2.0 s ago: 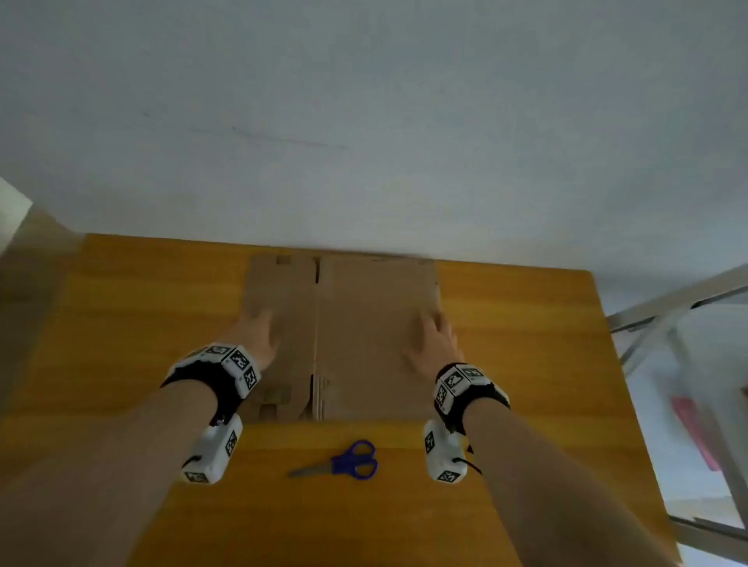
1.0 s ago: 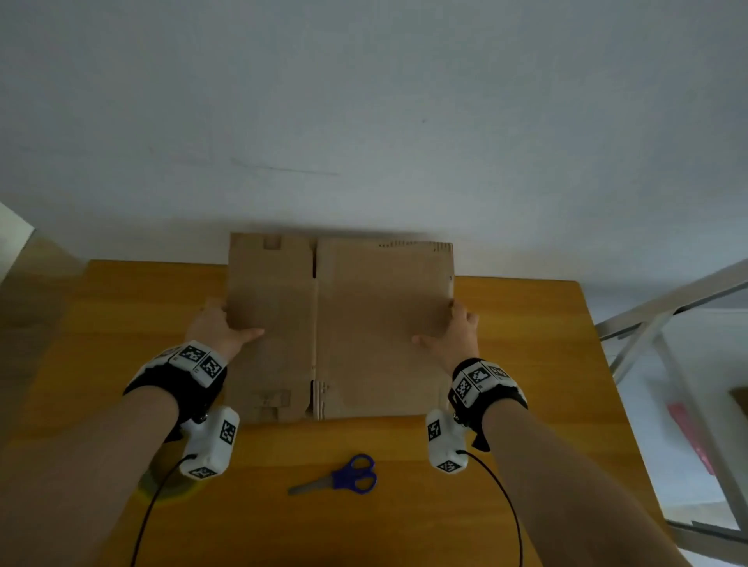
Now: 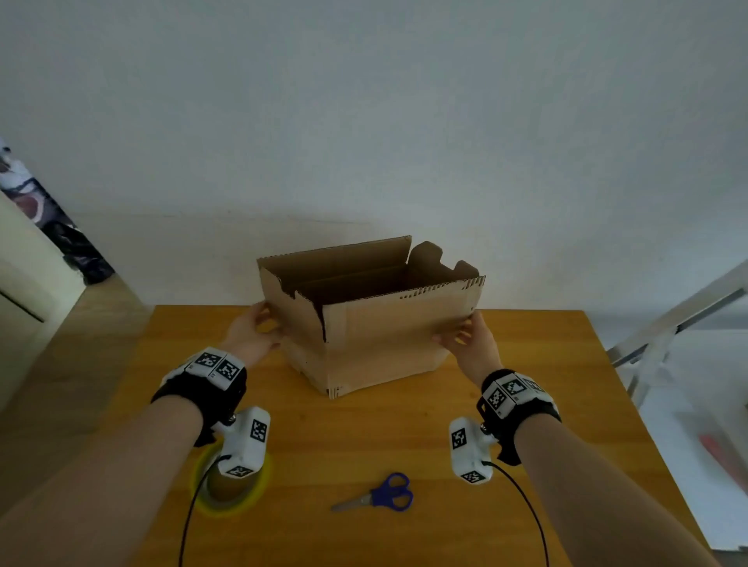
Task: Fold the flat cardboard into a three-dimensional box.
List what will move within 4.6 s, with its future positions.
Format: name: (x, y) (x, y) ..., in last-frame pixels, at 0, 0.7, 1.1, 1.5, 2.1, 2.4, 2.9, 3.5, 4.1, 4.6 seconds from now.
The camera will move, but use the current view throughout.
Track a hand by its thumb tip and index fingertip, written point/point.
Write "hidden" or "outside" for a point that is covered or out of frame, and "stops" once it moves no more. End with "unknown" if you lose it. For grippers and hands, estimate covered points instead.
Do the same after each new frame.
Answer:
left hand: (286, 332)/(269, 300) (281, 307)/(300, 312) (282, 302)/(298, 303) (292, 303)/(300, 296) (296, 309)/(298, 291) (309, 335)/(300, 292) (298, 350)/(290, 303) (293, 357)/(287, 306) (294, 335)/(285, 302) (299, 326)/(291, 286)
right hand: (434, 335)/(452, 316) (448, 328)/(435, 327) (454, 318)/(435, 319) (444, 324)/(443, 302) (458, 338)/(449, 320) (450, 334)/(450, 313) (450, 330)/(443, 314) (436, 357)/(443, 305) (431, 337)/(442, 302) (427, 324)/(450, 290)

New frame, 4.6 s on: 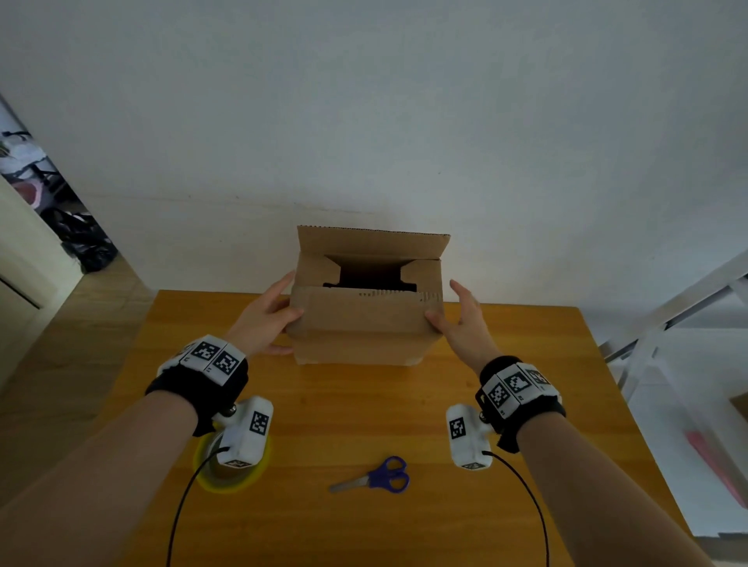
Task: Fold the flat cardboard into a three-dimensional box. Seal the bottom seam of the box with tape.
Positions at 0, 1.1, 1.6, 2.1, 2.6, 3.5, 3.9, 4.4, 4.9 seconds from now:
brown cardboard box: (367, 300) (370, 305) (373, 306) (368, 310) (366, 309) stops
yellow tape roll: (230, 459) (230, 459) (230, 459) (230, 459) (231, 452) (267, 303) (321, 270) (334, 273) (338, 269)
left hand: (305, 308)/(297, 270) (310, 292)/(309, 259) (296, 298)/(294, 277) (278, 440)/(266, 440) (256, 475)/(253, 447) (292, 322)/(287, 307) (343, 293)/(339, 277) (346, 300)/(356, 284) (347, 285)/(360, 259)
right hand: (428, 310)/(450, 280) (363, 322)/(376, 266) (363, 319)/(377, 270) (352, 322)/(369, 278) (351, 323)/(368, 279) (354, 332)/(363, 280) (369, 307)/(371, 276) (389, 277)/(369, 262) (384, 264)/(377, 267)

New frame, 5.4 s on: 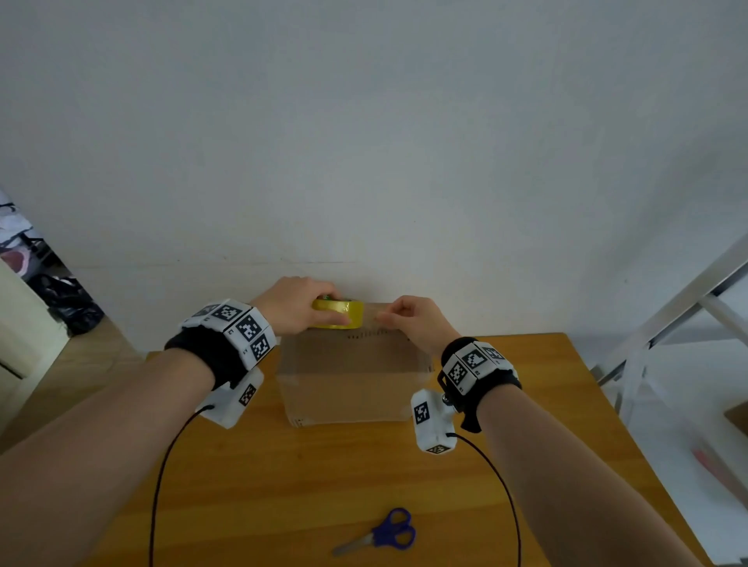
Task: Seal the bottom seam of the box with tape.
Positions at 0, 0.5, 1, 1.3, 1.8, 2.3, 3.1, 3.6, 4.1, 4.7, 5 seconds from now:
yellow tape roll: (332, 313) (334, 323) (351, 305) (354, 294) (350, 298) (358, 296) (378, 302) (389, 305) (388, 304) (381, 305) (381, 305)
left hand: (350, 320)/(340, 309) (325, 358)/(337, 326) (324, 310)/(342, 281) (344, 299)/(344, 263) (329, 294)/(322, 278) (336, 294)/(335, 293) (369, 294)/(348, 290) (382, 301)/(358, 290) (374, 308)/(357, 288) (366, 315)/(355, 319) (366, 314)/(353, 313)
right hand: (378, 314)/(383, 318) (372, 319)/(380, 323) (374, 317)/(392, 324) (376, 312)/(391, 323) (385, 311)/(398, 324) (405, 309)/(408, 315) (440, 324)/(442, 324) (439, 332)/(440, 338) (427, 332)/(424, 342) (420, 342)/(420, 317) (399, 346)/(423, 313)

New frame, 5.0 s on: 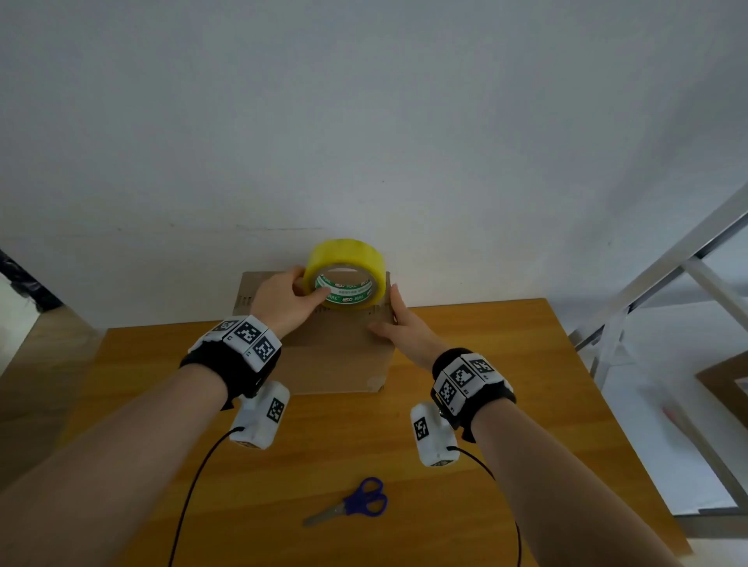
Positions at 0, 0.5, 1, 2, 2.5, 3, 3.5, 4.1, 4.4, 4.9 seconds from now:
yellow tape roll: (345, 275) (347, 276) (329, 276) (339, 277) (279, 270) (281, 270) (282, 278) (283, 282) (238, 281) (245, 285)
left hand: (330, 285)/(317, 284) (333, 287)/(293, 279) (313, 280)/(289, 284) (320, 283)/(305, 269) (247, 266)/(243, 242) (257, 264)/(250, 225) (260, 272)/(251, 233) (258, 287)/(256, 241) (209, 278)/(217, 235) (219, 280)/(219, 233)
right hand: (366, 319)/(394, 283) (354, 354)/(377, 283) (360, 352)/(381, 283) (336, 355)/(359, 285) (339, 351)/(362, 281) (326, 354)/(345, 280) (307, 354)/(327, 281) (305, 356)/(311, 294) (310, 356)/(316, 290) (279, 360)/(290, 291)

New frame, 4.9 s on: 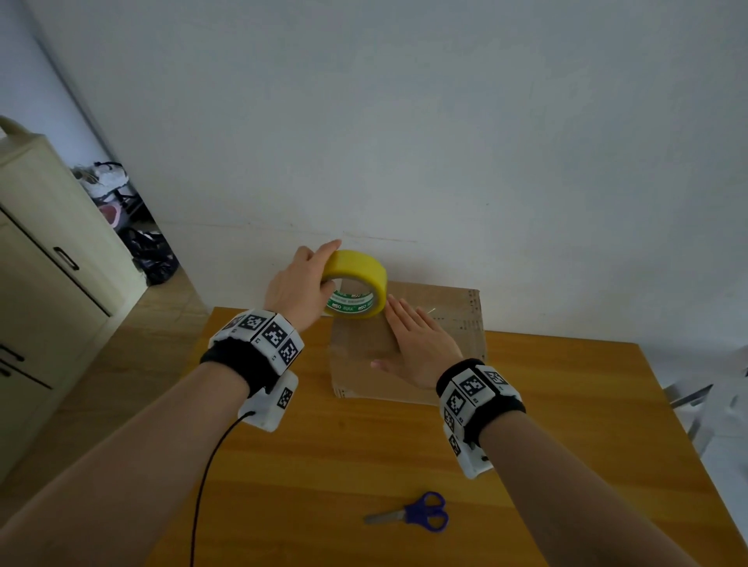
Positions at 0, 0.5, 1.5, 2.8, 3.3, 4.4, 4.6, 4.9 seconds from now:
brown cardboard box: (407, 341) (404, 340) (410, 337) (447, 338) (443, 337) (458, 332) stops
yellow tape roll: (352, 284) (354, 285) (323, 286) (338, 306) (331, 310) (335, 354) (340, 364) (350, 368)
left hand: (331, 277)/(337, 236) (328, 284)/(325, 262) (301, 282)/(304, 252) (320, 310)/(328, 270) (320, 315)/(314, 290) (340, 361)/(339, 343) (351, 365)/(348, 350) (366, 369)/(361, 357)
right hand: (369, 357)/(385, 296) (358, 353)/(372, 299) (340, 349)/(358, 294) (367, 347)/(379, 294) (374, 306)/(380, 282) (389, 316)/(397, 288) (395, 319)/(399, 287) (392, 323)/(400, 295)

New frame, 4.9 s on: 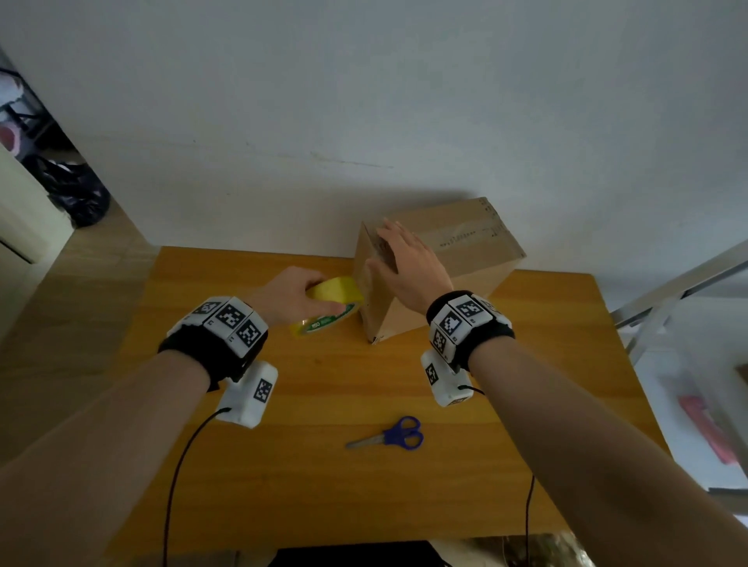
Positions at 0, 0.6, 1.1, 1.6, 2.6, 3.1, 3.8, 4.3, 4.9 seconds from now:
brown cardboard box: (437, 267) (424, 275) stops
yellow tape roll: (327, 305) (325, 318) (326, 322) (326, 324) (310, 311) (305, 320) (300, 314) (297, 310) (288, 324)
blue-handled scissors: (390, 436) (390, 436) (390, 436) (390, 437) (390, 363) (373, 334) (365, 327) stops
left hand: (345, 305)/(339, 293) (346, 319)/(332, 310) (342, 321)/(332, 314) (342, 324)/(341, 308) (350, 293)/(336, 277) (344, 300)/(338, 281) (334, 299)/(336, 279) (326, 300)/(333, 284) (307, 307)/(300, 307)
right hand: (372, 256)/(378, 226) (398, 338)/(403, 339) (418, 436)/(407, 424) (407, 433)/(405, 422) (382, 371)/(396, 382) (365, 330)/(370, 355) (359, 330)/(367, 350) (361, 333)/(373, 346) (361, 334)/(373, 344)

